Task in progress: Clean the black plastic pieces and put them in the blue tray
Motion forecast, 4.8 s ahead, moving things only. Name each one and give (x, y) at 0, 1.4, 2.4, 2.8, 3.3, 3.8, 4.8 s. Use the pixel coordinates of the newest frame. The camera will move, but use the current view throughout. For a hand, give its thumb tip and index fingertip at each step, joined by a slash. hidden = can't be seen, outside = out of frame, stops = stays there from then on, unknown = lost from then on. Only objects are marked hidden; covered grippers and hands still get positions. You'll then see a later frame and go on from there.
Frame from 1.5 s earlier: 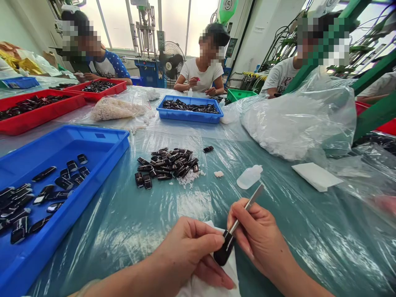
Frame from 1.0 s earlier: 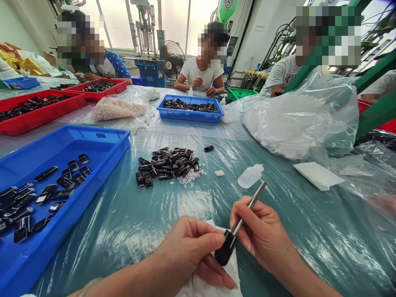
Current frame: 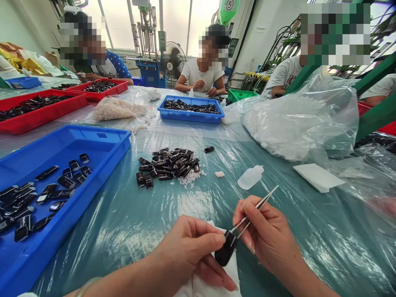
black plastic piece: (226, 248) (228, 251) (226, 248) (227, 247) (229, 253) (229, 251) (231, 256)
metal tweezers: (254, 210) (263, 221) (258, 220) (260, 220) (260, 221) (257, 221) (255, 221)
left hand: (231, 235)/(236, 247) (230, 237)/(240, 253) (230, 234)/(237, 252) (230, 234)/(238, 252) (232, 239)/(241, 258) (232, 236)/(240, 257) (231, 243)/(242, 259)
right hand: (243, 201)/(240, 219) (245, 212)/(241, 202) (243, 211)/(238, 205) (245, 212)/(240, 206) (246, 214)/(241, 203) (243, 214)/(238, 207) (240, 214)/(237, 207)

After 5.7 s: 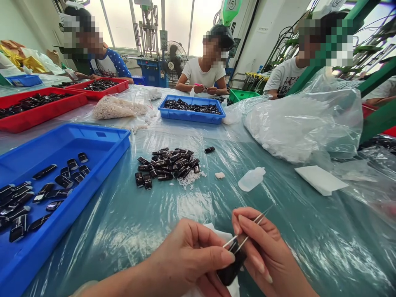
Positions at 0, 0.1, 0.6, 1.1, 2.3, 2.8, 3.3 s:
black plastic piece: (231, 264) (232, 264) (230, 266) (226, 263) (197, 210) (201, 211) (205, 211)
metal tweezers: (250, 228) (250, 228) (250, 228) (256, 225) (290, 207) (295, 209) (295, 208)
left hand: (234, 253)/(239, 266) (234, 254)/(239, 267) (236, 254)/(239, 269) (233, 256)/(233, 271) (202, 204)/(197, 214) (201, 204)/(204, 214) (194, 201)/(194, 211)
right hand: (240, 217)/(237, 215) (241, 217)/(238, 215) (244, 211)/(241, 210) (249, 210)/(245, 208) (273, 194)/(266, 193) (280, 193)/(269, 194) (284, 194)/(266, 194)

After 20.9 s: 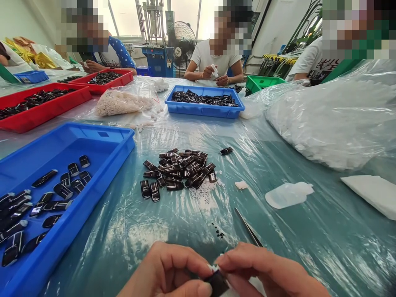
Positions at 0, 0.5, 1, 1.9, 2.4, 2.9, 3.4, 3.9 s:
black plastic piece: hidden hidden (211, 278) (214, 294) outside outside stops
metal tweezers: (249, 229) (249, 229) (255, 240) (283, 237) (280, 243) (277, 249) (274, 255) (278, 265)

